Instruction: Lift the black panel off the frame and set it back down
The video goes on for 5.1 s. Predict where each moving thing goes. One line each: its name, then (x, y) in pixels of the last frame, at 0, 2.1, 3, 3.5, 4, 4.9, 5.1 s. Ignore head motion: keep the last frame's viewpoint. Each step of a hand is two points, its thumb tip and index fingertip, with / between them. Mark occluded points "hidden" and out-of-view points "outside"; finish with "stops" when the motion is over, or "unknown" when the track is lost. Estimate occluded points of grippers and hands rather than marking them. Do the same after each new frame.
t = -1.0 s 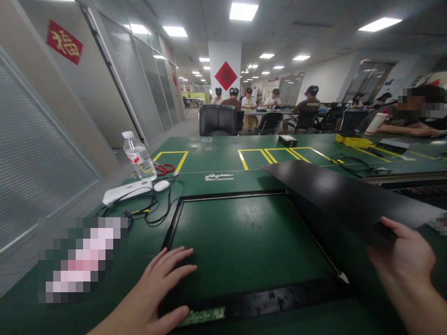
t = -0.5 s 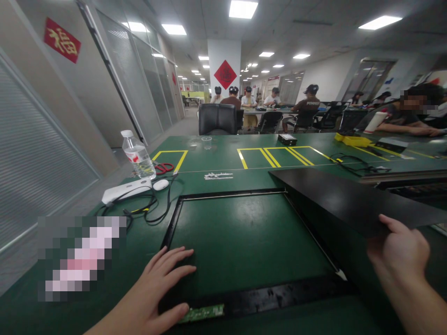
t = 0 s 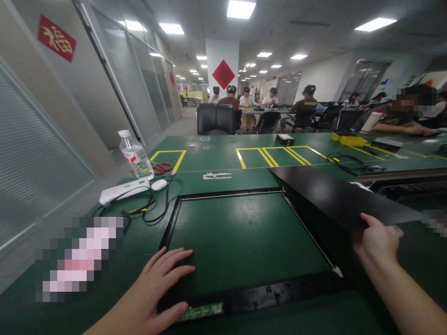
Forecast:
black flat panel: hidden (223, 233) (213, 238) (219, 237) (227, 240) (232, 238) (232, 239)

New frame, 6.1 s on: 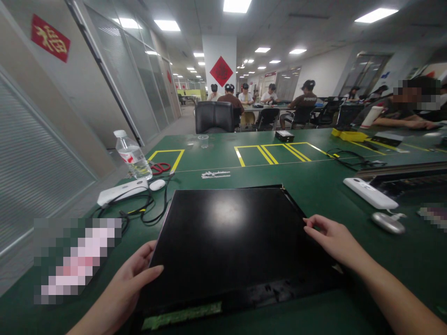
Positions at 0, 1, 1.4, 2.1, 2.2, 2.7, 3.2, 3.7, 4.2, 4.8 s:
left hand: (169, 262)/(169, 241) (163, 253)/(163, 231) (157, 249)/(163, 228) (167, 258)/(171, 241) (166, 257)/(171, 240) (166, 257)/(172, 240) (165, 256)/(172, 239) (166, 258)/(172, 240) (167, 260)/(173, 240) (158, 259)/(155, 243)
right hand: (304, 228)/(310, 233) (305, 227)/(309, 233) (306, 227)/(310, 234) (306, 226)/(312, 232) (306, 225)/(312, 232) (306, 225)/(310, 233) (305, 224)/(312, 230) (306, 224)/(313, 232) (305, 225)/(313, 232) (313, 222)/(314, 223)

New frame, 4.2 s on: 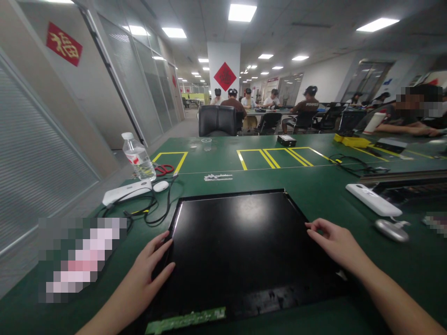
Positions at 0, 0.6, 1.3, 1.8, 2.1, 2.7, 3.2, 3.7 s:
left hand: (172, 261)/(177, 242) (163, 259)/(160, 244) unknown
right hand: (308, 230)/(315, 237) (316, 227)/(317, 228) (317, 231)/(313, 231) stops

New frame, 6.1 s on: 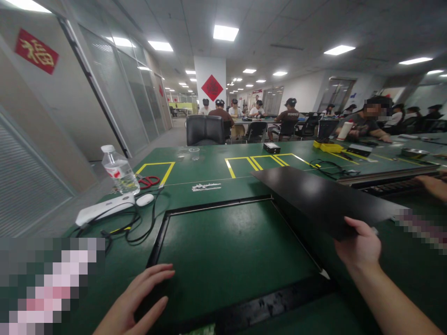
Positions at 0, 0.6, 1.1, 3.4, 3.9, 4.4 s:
black flat panel: (323, 197) (329, 203) hidden (228, 247) (202, 247) (206, 250)
left hand: (159, 298)/(173, 275) (160, 301)/(175, 281) (161, 304)/(178, 284) (115, 281)/(132, 245) unknown
right hand: (344, 217)/(349, 215) (344, 218)/(357, 222) unknown

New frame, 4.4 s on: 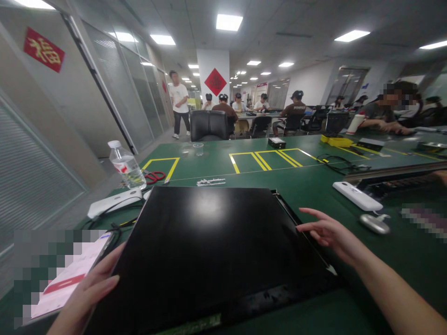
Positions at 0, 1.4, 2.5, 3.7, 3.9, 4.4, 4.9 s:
black flat panel: (210, 244) (218, 245) (223, 246) stops
left hand: (124, 266)/(127, 239) (140, 268)/(148, 241) (145, 267)/(153, 245) (157, 268)/(162, 243) (158, 269)/(164, 244) (158, 268)/(161, 242) (151, 267)/(157, 241)
right hand: (310, 224)/(300, 210) (309, 221)/(309, 220) (311, 219)/(313, 222) (304, 227)/(307, 233) stops

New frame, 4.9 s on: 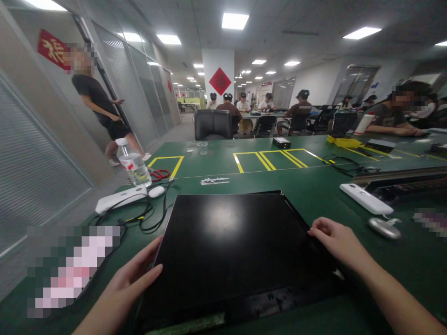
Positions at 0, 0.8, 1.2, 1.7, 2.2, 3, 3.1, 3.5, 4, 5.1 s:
left hand: (161, 261)/(165, 237) (165, 267)/(169, 251) (164, 269)/(168, 251) (163, 288)/(173, 258) (147, 311)/(175, 297) (153, 314)/(179, 302) (154, 312)/(178, 304) (154, 311)/(175, 308) (154, 312)/(175, 309) (162, 269)/(158, 268)

